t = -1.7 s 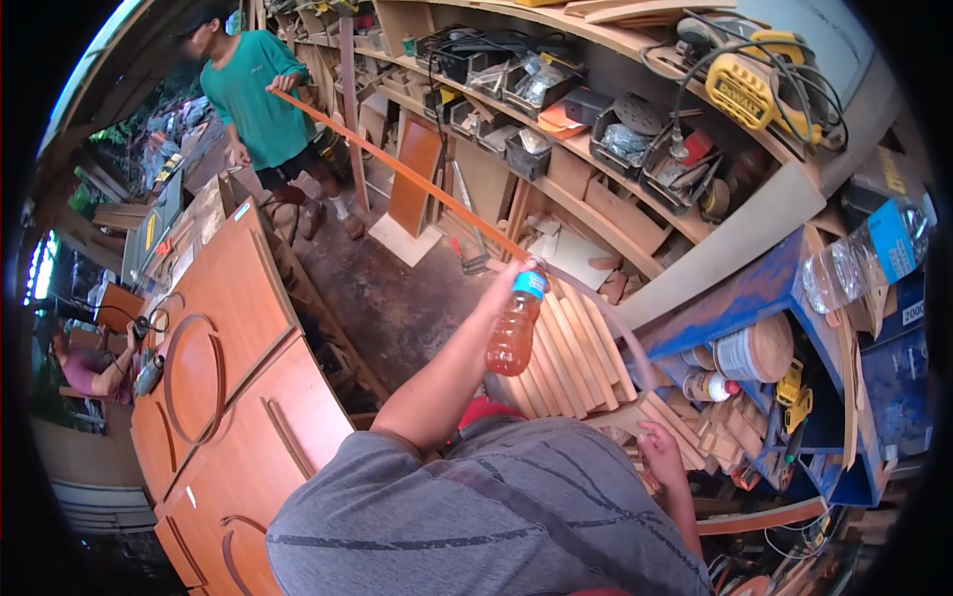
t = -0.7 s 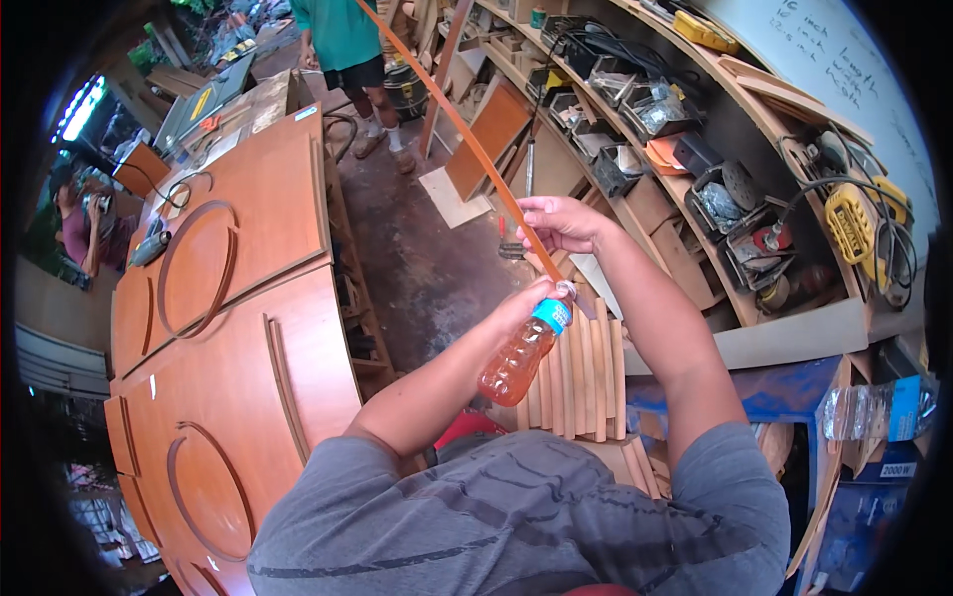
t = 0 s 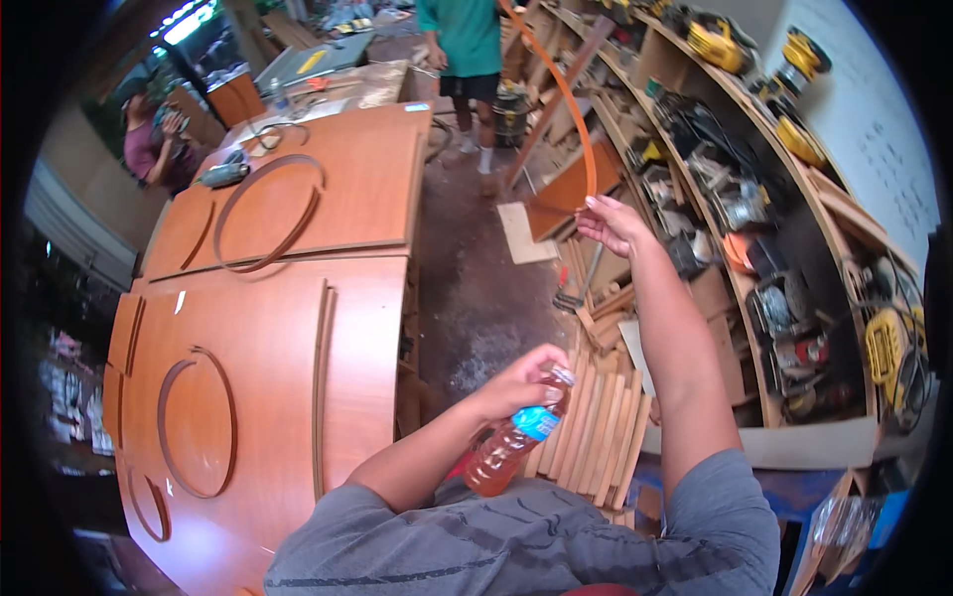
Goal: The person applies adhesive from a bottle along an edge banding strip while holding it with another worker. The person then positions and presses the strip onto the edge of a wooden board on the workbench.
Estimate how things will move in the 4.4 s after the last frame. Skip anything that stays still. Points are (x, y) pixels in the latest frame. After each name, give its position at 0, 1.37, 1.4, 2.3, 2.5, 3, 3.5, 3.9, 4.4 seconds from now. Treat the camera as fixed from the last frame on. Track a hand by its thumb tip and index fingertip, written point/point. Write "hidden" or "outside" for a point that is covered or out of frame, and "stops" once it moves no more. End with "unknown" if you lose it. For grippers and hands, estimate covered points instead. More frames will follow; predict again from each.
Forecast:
plastic bottle of amber adhesive with blue label: (517, 435) (318, 404) (319, 405) (308, 437) (282, 523) outside hidden outside outside
long orange edge banding strip: (566, 97) (441, 78) (442, 77) (378, 88) (380, 148) (396, 143) (334, 214) (358, 258) (368, 223)
left hand: (557, 392)/(563, 367) (300, 391)/(269, 328) (299, 394)/(269, 330) (285, 428)/(247, 362) (251, 521)/(201, 449) unknown
right hand: (586, 197)/(583, 199) (488, 182)/(478, 190) (488, 180)/(477, 188) (434, 194)/(428, 204) (441, 189)/(433, 197) (470, 145)/(460, 155) (467, 185)/(463, 190) (420, 190)/(403, 207) (385, 170)/(368, 186)

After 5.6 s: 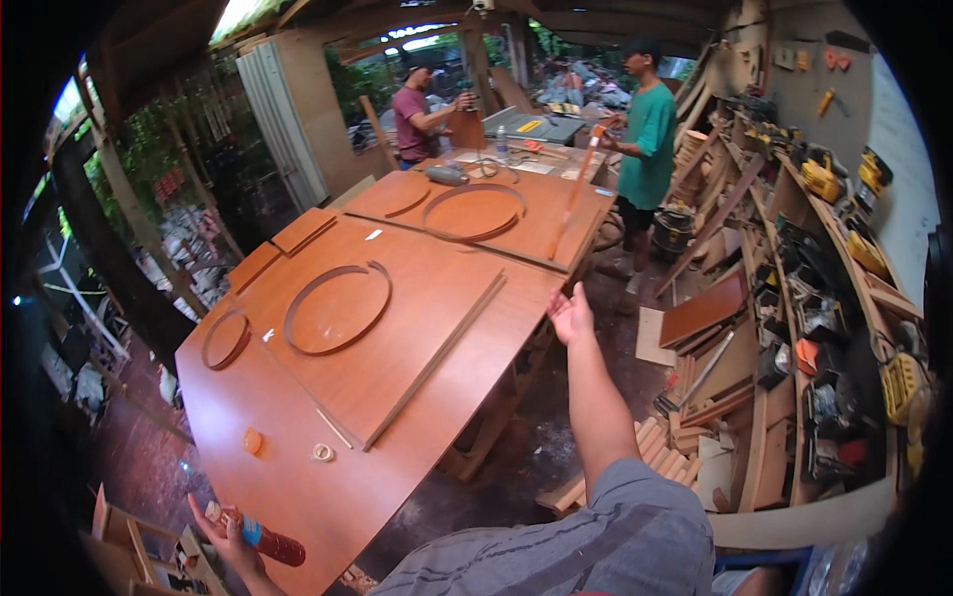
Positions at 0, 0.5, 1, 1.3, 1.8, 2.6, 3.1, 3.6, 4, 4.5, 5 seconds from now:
plastic bottle of amber adhesive with blue label: (259, 536) (264, 537) outside outside outside (190, 576) (159, 555) (132, 454) (129, 384) (142, 337) (166, 313)
coiled brown edge banding loop: (225, 338) (225, 338) (225, 338) (225, 338) (225, 338) (225, 338) (225, 338) (227, 339) (202, 342) (238, 300) (266, 289)
left hand: (231, 511)/(192, 491) (236, 511)/(196, 488) (220, 595)/(178, 571) outside (200, 595)/(175, 595) (185, 566)/(169, 555) (156, 550)/(142, 540) (128, 449)/(118, 443) (125, 381)/(121, 368) (141, 335)/(145, 316) (167, 311)/(176, 290)
right hand: (581, 277)/(561, 282) (560, 209)/(554, 216) (351, 449)/(352, 454) (338, 519)/(341, 519) (287, 513)/(285, 505) (287, 523)/(294, 514) (225, 460)/(229, 446) (227, 367)/(222, 354) (202, 364)/(197, 346) (229, 309)/(229, 293) (237, 393)/(236, 398)

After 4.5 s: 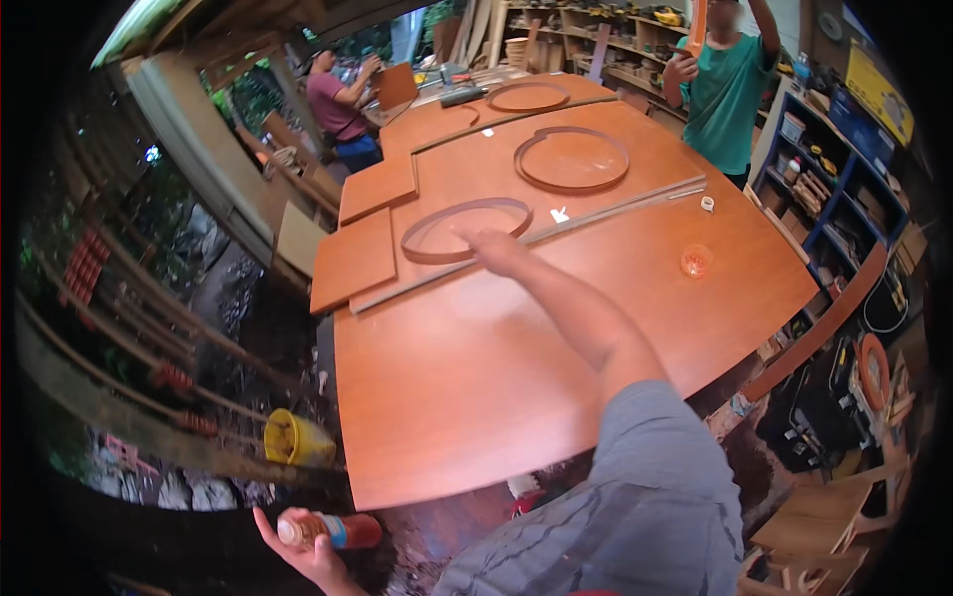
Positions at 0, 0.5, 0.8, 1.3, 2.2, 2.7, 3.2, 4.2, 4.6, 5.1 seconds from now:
plastic bottle of amber adhesive with blue label: (332, 532) (313, 421) (343, 350) (392, 320) stops
long orange edge banding strip: (698, 27) (698, 27) (698, 27) (698, 27) (631, 312) (619, 370) (585, 394) (576, 400) (562, 412) (546, 415)
left hand: (323, 534)/(255, 503) (305, 418)/(271, 373) (349, 333)/(325, 292) (403, 303)/(385, 272) (486, 338)/(540, 374) (493, 394)/(506, 431) (445, 399)/(471, 432) (427, 398)/(437, 429) (398, 404)/(409, 433) (399, 416)/(413, 435)
right hand: (475, 243)/(455, 222) (596, 316)/(625, 293) (575, 395)/(610, 375) (489, 548)/(497, 543) (594, 563)/(600, 541) (534, 525)/(557, 508) (401, 490)/(459, 455) (426, 524)/(479, 498) (184, 488)/(182, 432) (153, 470)/(147, 427)

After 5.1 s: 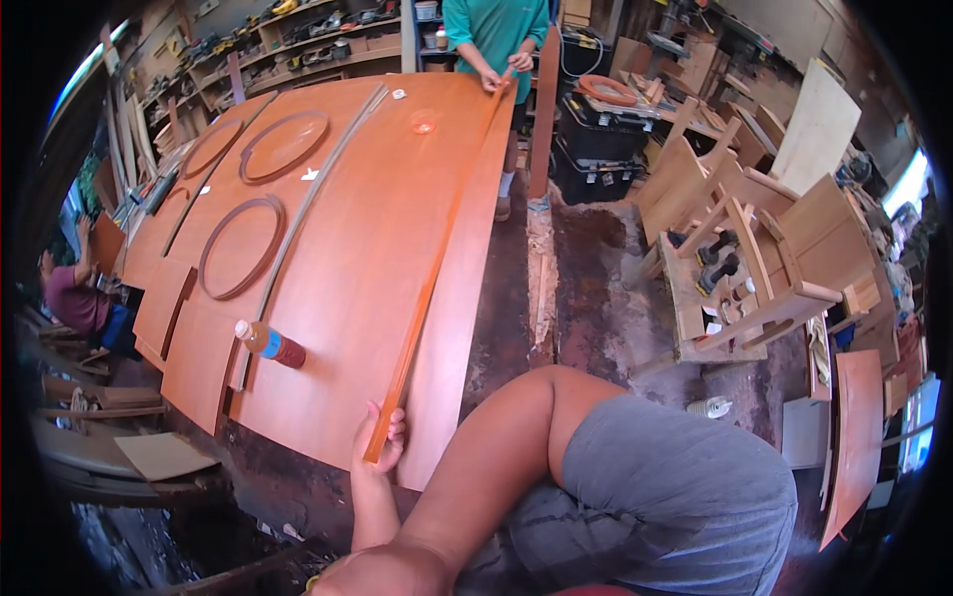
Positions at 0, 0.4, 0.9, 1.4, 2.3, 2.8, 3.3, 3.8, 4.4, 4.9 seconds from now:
plastic bottle of amber adhesive with blue label: (271, 344) (271, 344) (271, 344) (271, 344) (271, 344) (271, 344) (271, 344) (271, 344) (271, 334) (288, 414)
long orange edge banding strip: (439, 261) (442, 244) (445, 238) (442, 249) (451, 242) (454, 244) (460, 235) (448, 258) (463, 262) (463, 262)
left hand: (362, 399)/(388, 397) (368, 394)/(393, 395) (367, 401)/(395, 394) (371, 408)/(400, 399) (384, 403)/(417, 393) (396, 385)/(426, 376) (392, 368)/(423, 359) (376, 379)/(412, 372) (294, 327)/(262, 323) (303, 401)/(278, 399)
right hand: outside (366, 494)/(274, 496) (471, 258)/(481, 245) (466, 235)/(487, 228) (483, 242)/(498, 230) (507, 251)/(518, 235) (499, 301)/(503, 279) (491, 315)/(493, 290) (509, 364)/(508, 361) (567, 362)/(559, 354)

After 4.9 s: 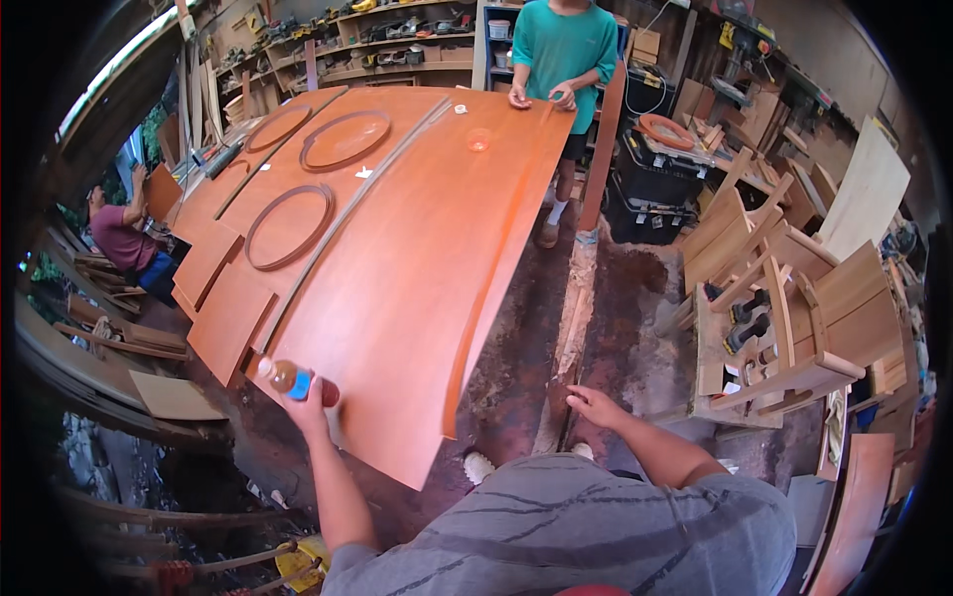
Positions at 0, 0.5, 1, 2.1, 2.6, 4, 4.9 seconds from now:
plastic bottle of amber adhesive with blue label: (298, 383) (347, 523) (328, 523) (316, 350) (318, 353) (318, 353) hidden
left hand: (314, 375)/(292, 367) (346, 503)/(320, 507) (340, 503)/(309, 503) (338, 345)/(317, 332) (285, 431)/(271, 422) (482, 355)/(476, 341) (594, 485)/(600, 472)
right hand: (572, 393)/(567, 385) (545, 417)/(534, 414) (535, 431)/(537, 430) (588, 428)/(584, 425) (603, 430)/(606, 432) (660, 494)/(662, 487) (671, 536)/(679, 532)

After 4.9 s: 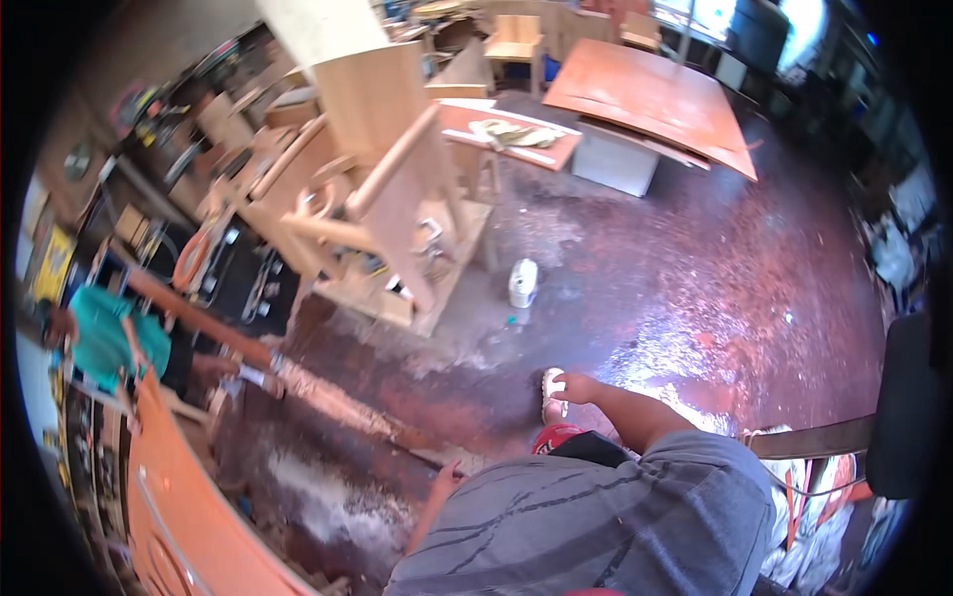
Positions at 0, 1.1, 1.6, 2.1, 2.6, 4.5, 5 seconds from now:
shorter orange edge banding strip: hidden (653, 125) (653, 125) (667, 133) (661, 132) (477, 292) outside
left hand: (465, 476)/(457, 462) (565, 89)/(565, 88) (544, 74)/(540, 83) (534, 86)/(530, 89) (542, 86)/(540, 85) (707, 505)/(702, 511) unknown
right hand: (552, 394)/(555, 376) (724, 205)/(722, 213) (764, 148)/(763, 160) (772, 160)/(772, 169) (777, 178)/(778, 181) unknown

